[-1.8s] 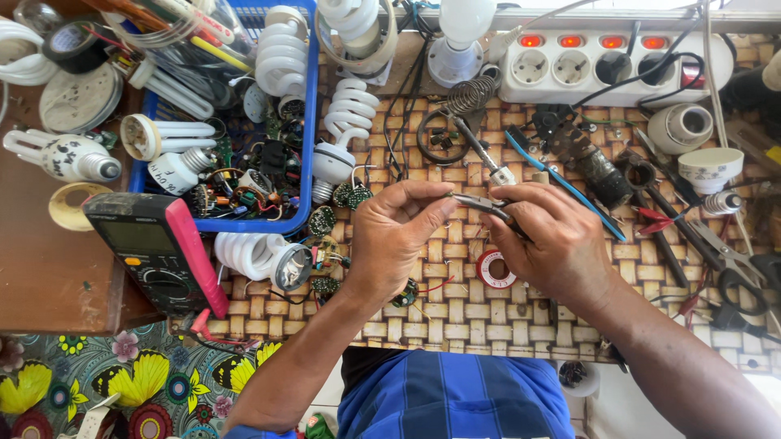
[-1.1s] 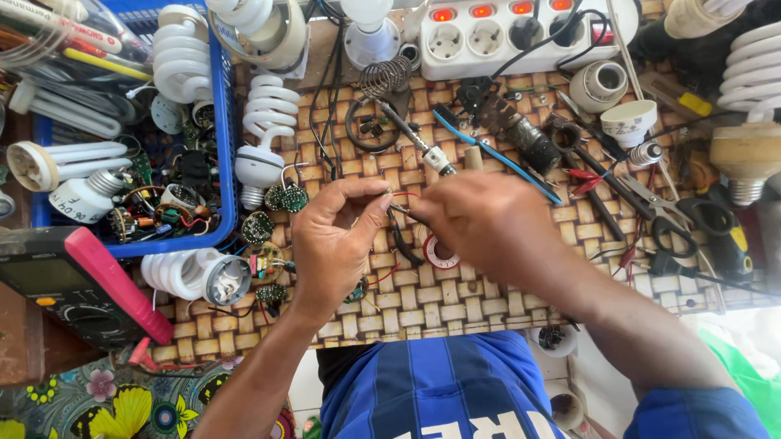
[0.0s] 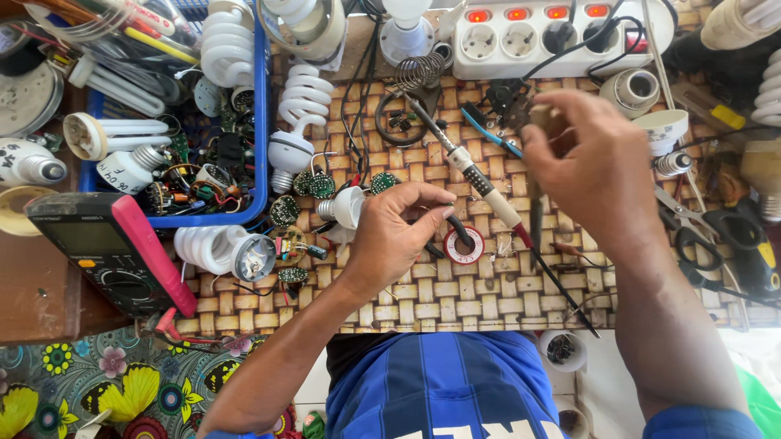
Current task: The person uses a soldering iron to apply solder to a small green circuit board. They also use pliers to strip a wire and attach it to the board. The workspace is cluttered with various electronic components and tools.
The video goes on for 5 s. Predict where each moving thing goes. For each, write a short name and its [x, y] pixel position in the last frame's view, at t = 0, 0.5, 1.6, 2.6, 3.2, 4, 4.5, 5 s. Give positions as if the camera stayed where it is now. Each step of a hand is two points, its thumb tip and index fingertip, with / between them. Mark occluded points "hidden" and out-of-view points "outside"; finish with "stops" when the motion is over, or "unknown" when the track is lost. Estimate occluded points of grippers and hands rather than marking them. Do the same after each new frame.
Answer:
wooden-handled knife: [537, 171] [605, 116] [455, 179] [479, 105] [465, 125] [465, 150] [459, 156] [459, 157]
small green capacitor: [453, 204] [421, 190] [457, 113] [467, 153] [462, 148] [455, 154] [455, 162] [456, 162]
left hand: [450, 211]/[453, 199] [413, 190]/[408, 175] [456, 125]/[445, 112] [465, 162]/[464, 147] [461, 160]/[456, 143] [453, 158]/[449, 149] stops
right hand: [533, 132]/[539, 101] [660, 113]/[671, 94] [446, 170]/[445, 160] [498, 121]/[481, 98] [477, 141]/[468, 108] [479, 157]/[458, 131] [471, 162]/[452, 139] [468, 161]/[452, 141]

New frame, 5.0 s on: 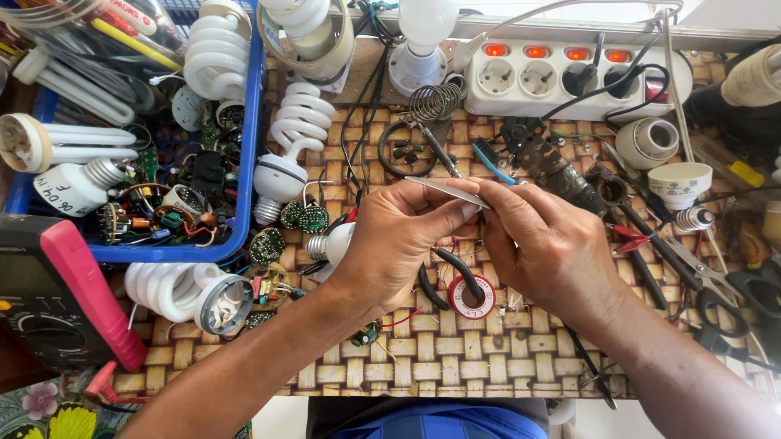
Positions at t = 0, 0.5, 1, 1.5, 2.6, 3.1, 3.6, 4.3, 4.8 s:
wooden-handled knife: [483, 202] [486, 203] [487, 205] [494, 200] [484, 190] [504, 182] [489, 197] [485, 199] [475, 177]
small green capacitor: [477, 207] [476, 204] [478, 205] [476, 196] [473, 194] [475, 194] [476, 203] [471, 199] [470, 192]
right hand: [493, 208]/[477, 184] [496, 206]/[468, 181] [496, 215]/[472, 184] [502, 212]/[481, 180] [500, 207]/[484, 176] [504, 198]/[496, 173] [493, 210]/[479, 187] [499, 211]/[474, 185] [504, 195]/[487, 168]

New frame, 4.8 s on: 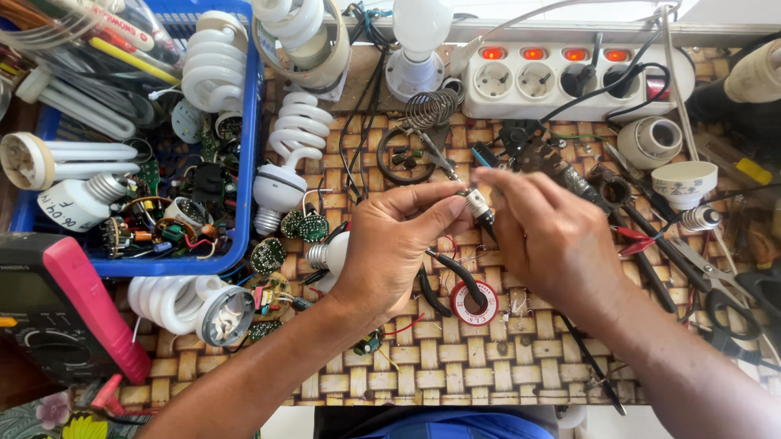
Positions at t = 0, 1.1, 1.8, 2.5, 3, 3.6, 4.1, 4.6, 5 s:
wooden-handled knife: [470, 179] [480, 206] [480, 199] [531, 144] [532, 183] stops
small green capacitor: [466, 194] [468, 207] [467, 202] [427, 152] [409, 178] [438, 207] [454, 219] [462, 216] [462, 204]
left hand: [463, 203]/[464, 184] [464, 209]/[466, 195] [461, 206]/[462, 195] [421, 159]/[421, 149] [407, 186]/[401, 172] [440, 216]/[434, 206] [450, 228]/[458, 227] [404, 261]/[410, 209] [393, 245]/[404, 199]
right hand: [499, 197]/[482, 170] [486, 218]/[472, 190] [481, 215]/[471, 183] [545, 182]/[536, 125] [540, 220]/[540, 165] [510, 193]/[514, 181] [455, 245]/[460, 220] [469, 227]/[466, 217] [477, 213]/[469, 207]

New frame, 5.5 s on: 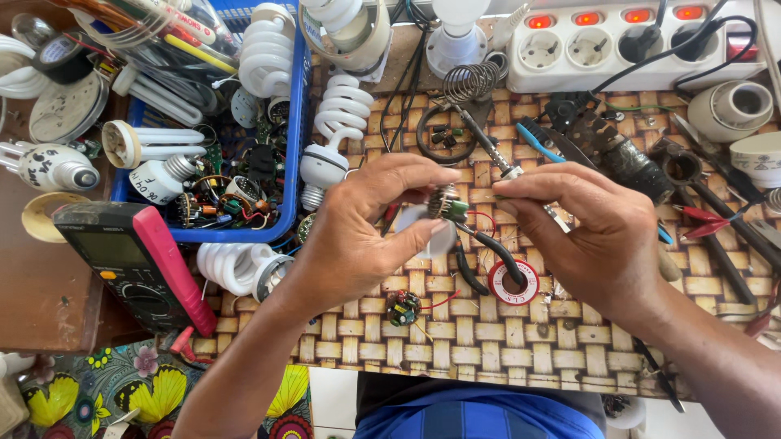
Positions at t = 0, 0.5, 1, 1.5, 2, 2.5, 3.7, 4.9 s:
round green circuit board: [448, 205] [461, 200] [466, 205] [469, 212] [470, 214] [474, 215] [475, 213] [477, 221]
white bulb base with screw cap: [423, 232] [473, 254] [480, 255] [485, 254] stops
left hand: [437, 225]/[455, 178] [448, 212]/[465, 168] [459, 216]/[472, 180] [458, 224]/[467, 188] [459, 225]/[468, 190] [462, 229]/[472, 192] [449, 223]/[469, 187] [460, 233]/[473, 202]
right hand: [504, 202]/[501, 190] [501, 212]/[510, 197] [504, 209]/[511, 199] [507, 208]/[515, 202] [505, 209]/[512, 204] [507, 208]/[517, 203] [510, 202]/[517, 201] [505, 216]/[502, 215]

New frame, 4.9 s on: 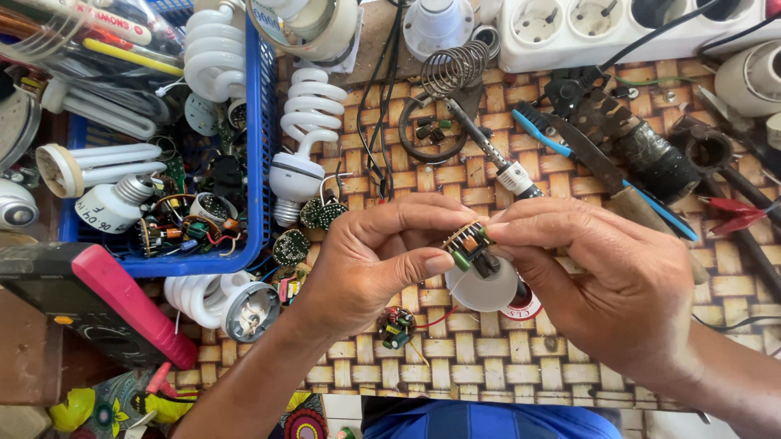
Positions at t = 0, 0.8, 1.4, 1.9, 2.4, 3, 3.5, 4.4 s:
small green capacitor: [486, 227] [437, 210] hidden hidden [461, 238] hidden hidden hidden
round green circuit board: [469, 244] [429, 236] [443, 245] [457, 253] [449, 250] [431, 225] stops
white bulb base with screw cap: [482, 282] [438, 258] [441, 264] [442, 258] [435, 238] [401, 196] [414, 216] [420, 257]
left hand: [448, 263]/[462, 224] [418, 261]/[416, 215] [427, 272]/[430, 227] [443, 279]/[445, 231] [447, 290]/[443, 232] [438, 246]/[413, 223] [441, 255]/[419, 220] [442, 253]/[428, 200]
right hand: [501, 239]/[497, 238] [458, 232]/[448, 217] [478, 233]/[463, 217] [489, 234]/[474, 229] [485, 237]/[476, 227] [441, 268]/[445, 209] [455, 249]/[452, 206] [469, 237]/[457, 200]

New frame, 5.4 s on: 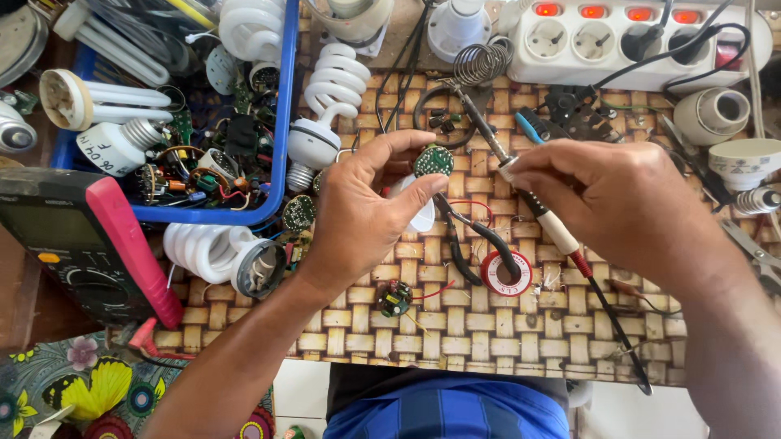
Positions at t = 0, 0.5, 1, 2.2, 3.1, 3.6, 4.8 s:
round green circuit board: [433, 162] [440, 175] [432, 165] [440, 181] [452, 200] [420, 163] [444, 180]
white bulb base with screw cap: [416, 207] [420, 218] [416, 213] [419, 241] [428, 255] [410, 225] [426, 216]
red and white solder spool: [506, 272] [506, 272] [503, 273] [494, 261] stops
left hand: [446, 182]/[435, 142] [452, 191]/[443, 155] [444, 183]/[435, 145] [452, 203]/[447, 167] [463, 226]/[451, 187] [429, 184]/[420, 150] [457, 201]/[442, 155]
right hand: [523, 179]/[515, 165] [503, 235]/[506, 233] [492, 243]/[492, 233] [504, 185]/[488, 186] [486, 199]/[490, 187] [476, 192]/[465, 182] [489, 194]/[487, 186]

